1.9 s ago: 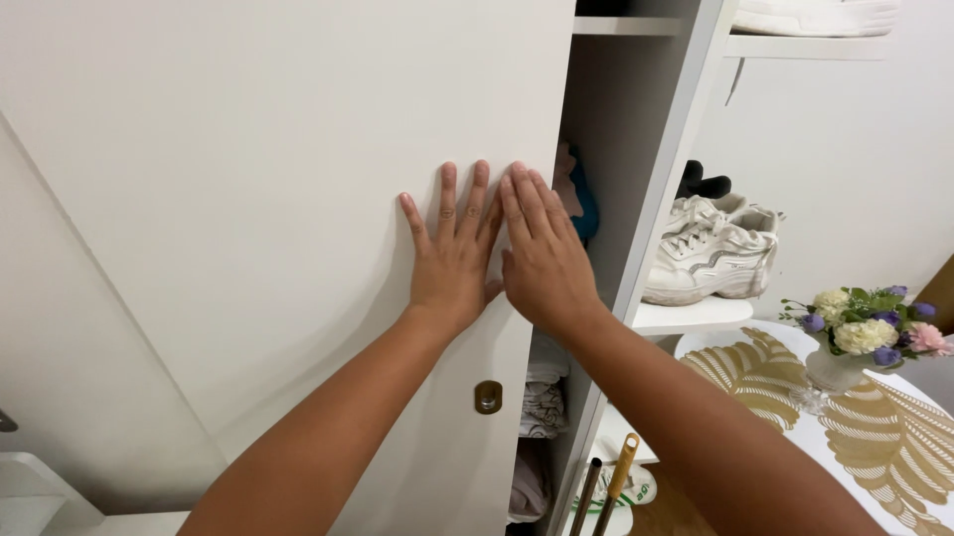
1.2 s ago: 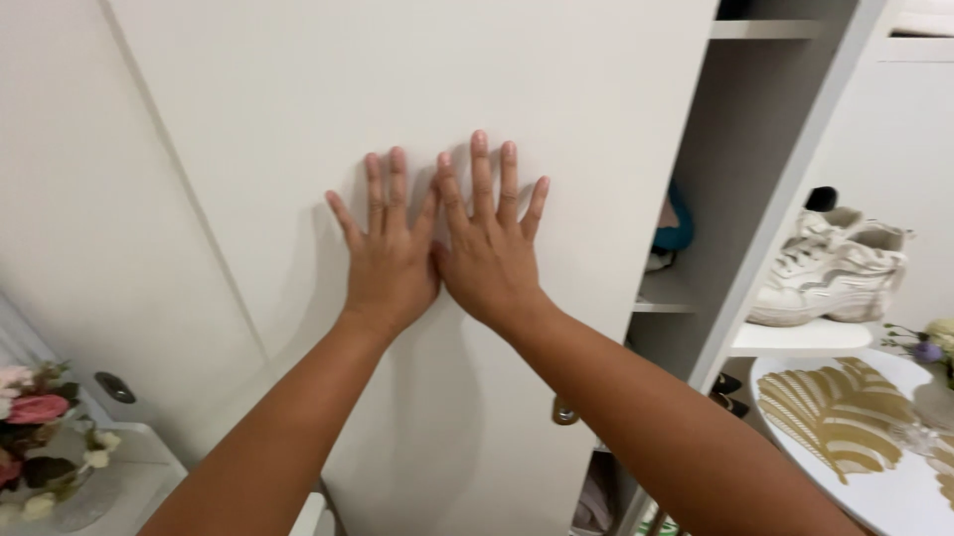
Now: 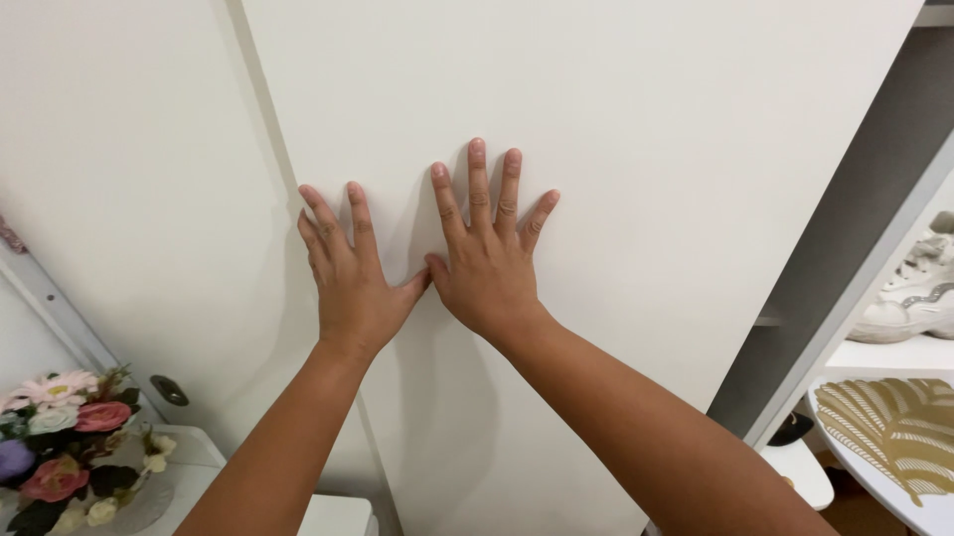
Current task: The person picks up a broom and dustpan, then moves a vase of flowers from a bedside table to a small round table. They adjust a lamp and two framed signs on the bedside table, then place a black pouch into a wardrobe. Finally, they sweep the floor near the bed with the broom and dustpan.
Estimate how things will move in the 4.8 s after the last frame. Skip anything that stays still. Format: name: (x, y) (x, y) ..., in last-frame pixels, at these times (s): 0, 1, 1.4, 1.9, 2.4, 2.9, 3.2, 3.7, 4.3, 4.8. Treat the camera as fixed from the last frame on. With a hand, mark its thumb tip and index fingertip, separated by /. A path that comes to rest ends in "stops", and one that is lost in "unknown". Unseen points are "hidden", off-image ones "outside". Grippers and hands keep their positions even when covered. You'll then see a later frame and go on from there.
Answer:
white sliding wardrobe door: (544, 268) (550, 270) (531, 269) (556, 375) stops
left hand: (435, 272)/(352, 183) (486, 267)/(400, 175) (616, 293)/(608, 199) (727, 311)/(732, 226) (794, 375)/(795, 290) (820, 433)/(835, 344) (820, 476)/(836, 389) (833, 534)/(837, 453) outside/(805, 492) outside/(783, 494)
right hand: (428, 259)/(441, 169) (513, 264)/(513, 169) (621, 296)/(661, 200) (729, 332)/(791, 231) (793, 384)/(846, 294) (827, 437)/(877, 345) (828, 486)/(889, 406) outside/(875, 477) outside/(828, 494) (811, 534)/(832, 467)

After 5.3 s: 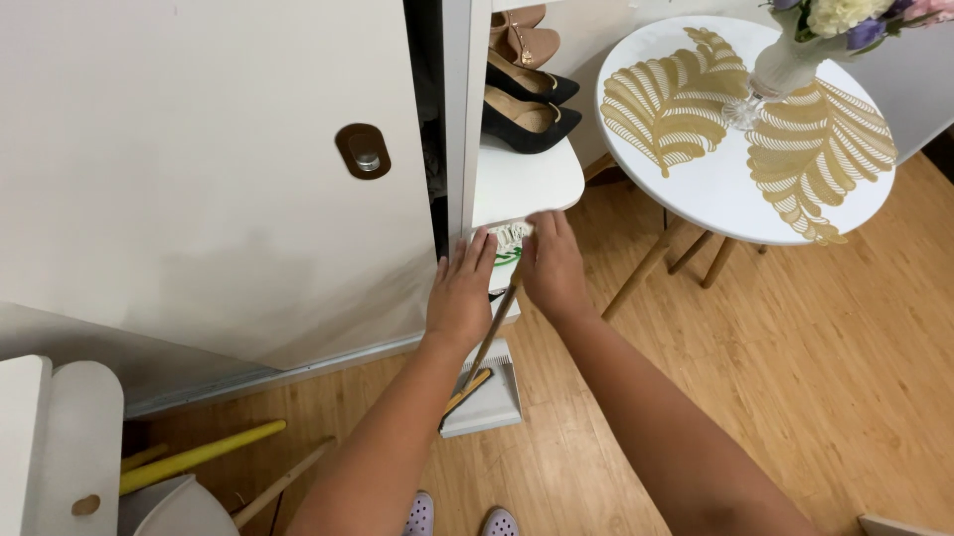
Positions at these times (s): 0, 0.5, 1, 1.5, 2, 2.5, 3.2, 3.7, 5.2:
broom with yellow handle: (493, 325) (508, 353) (560, 371) (603, 385) (674, 424) (736, 496) outside outside outside
gray long-handled dustpan: (480, 387) (486, 388) (484, 391) (496, 392) (545, 390) (586, 404) (636, 439) (672, 457) outside
left hand: (473, 288)/(491, 236) (493, 290)/(497, 264) (534, 328)/(527, 309) (583, 312)/(564, 313) (663, 322)/(639, 320) (768, 381)/(742, 369) (868, 456)/(837, 434) (921, 521)/(896, 494) outside
right hand: (529, 239)/(530, 219) (513, 307)/(516, 322) (580, 288)/(586, 321) (629, 296)/(638, 338) (734, 323)/(736, 366) (823, 412)/(815, 454) (913, 489)/(900, 532) outside outside

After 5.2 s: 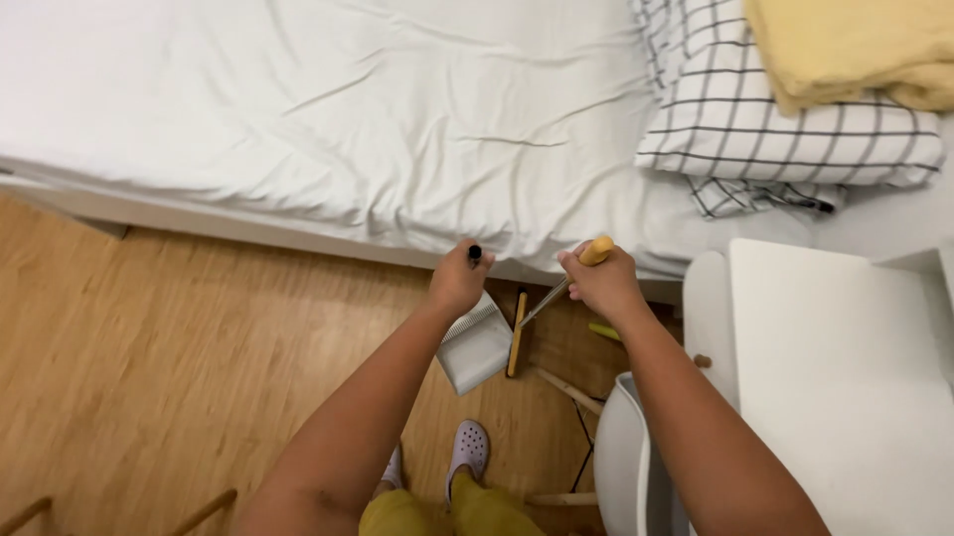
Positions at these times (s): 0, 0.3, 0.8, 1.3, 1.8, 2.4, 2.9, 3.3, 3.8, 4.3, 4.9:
broom with yellow handle: (550, 296) (602, 285) (636, 259) (642, 271) (658, 267) (614, 272) (664, 249) (639, 269) (643, 234) (664, 264) (669, 261)
gray long-handled dustpan: (474, 344) (516, 331) (535, 301) (522, 279) (566, 253) (568, 257) (572, 264) (568, 263) (567, 261) (569, 260) (564, 266)
left hand: (494, 256)/(481, 260) (534, 262)/(522, 263) (540, 249)/(525, 259) (499, 205)/(488, 217) (534, 188)/(521, 206) (565, 226)/(557, 219) (575, 230)/(571, 223) (576, 236)/(573, 228) (577, 238)/(570, 230) stops
right hand: (560, 255)/(573, 262) (606, 263)/(614, 264) (625, 256)/(632, 255) (633, 269)/(640, 270) (651, 260)/(651, 263) (594, 262)/(595, 265) (679, 227)/(677, 236) (635, 252)/(633, 261) (656, 221)/(658, 226) (653, 263)/(656, 256) (660, 264)/(662, 262)

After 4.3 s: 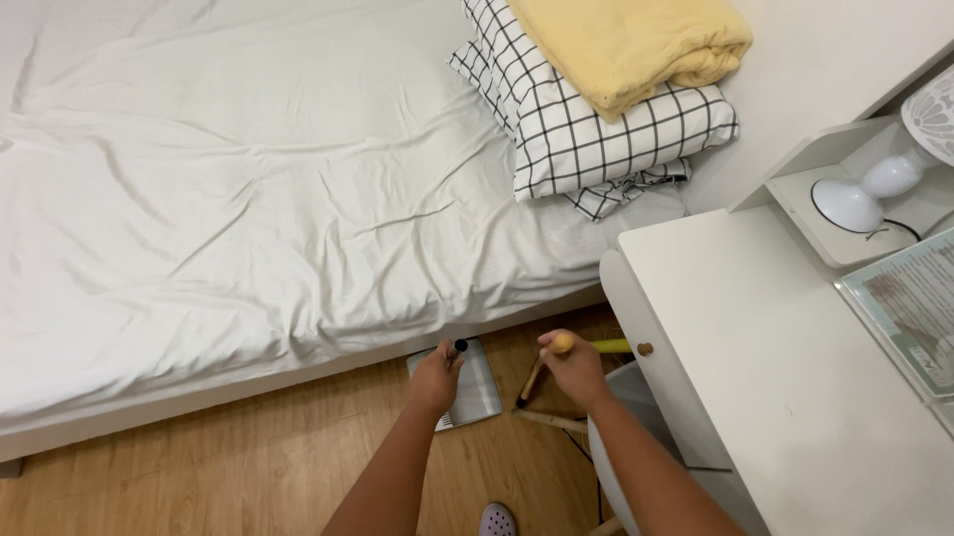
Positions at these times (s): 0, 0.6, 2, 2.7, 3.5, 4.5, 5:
broom with yellow handle: (547, 359) (550, 355) (548, 363) (525, 365) (477, 378) (496, 383) (501, 378)
gray long-handled dustpan: (461, 386) (460, 391) (457, 386) (452, 379) (436, 384) (439, 385) (444, 385)
left hand: (459, 360)/(453, 352) (464, 364)/(458, 346) (467, 359)/(462, 343) (469, 346)/(463, 334) (446, 351)/(438, 341) stops
right hand: (537, 362)/(536, 354) (544, 360)/(543, 360) (540, 361)/(540, 363) (528, 368)/(528, 367) (478, 388)/(478, 388) (487, 397)/(493, 399) (487, 388)/(488, 389)

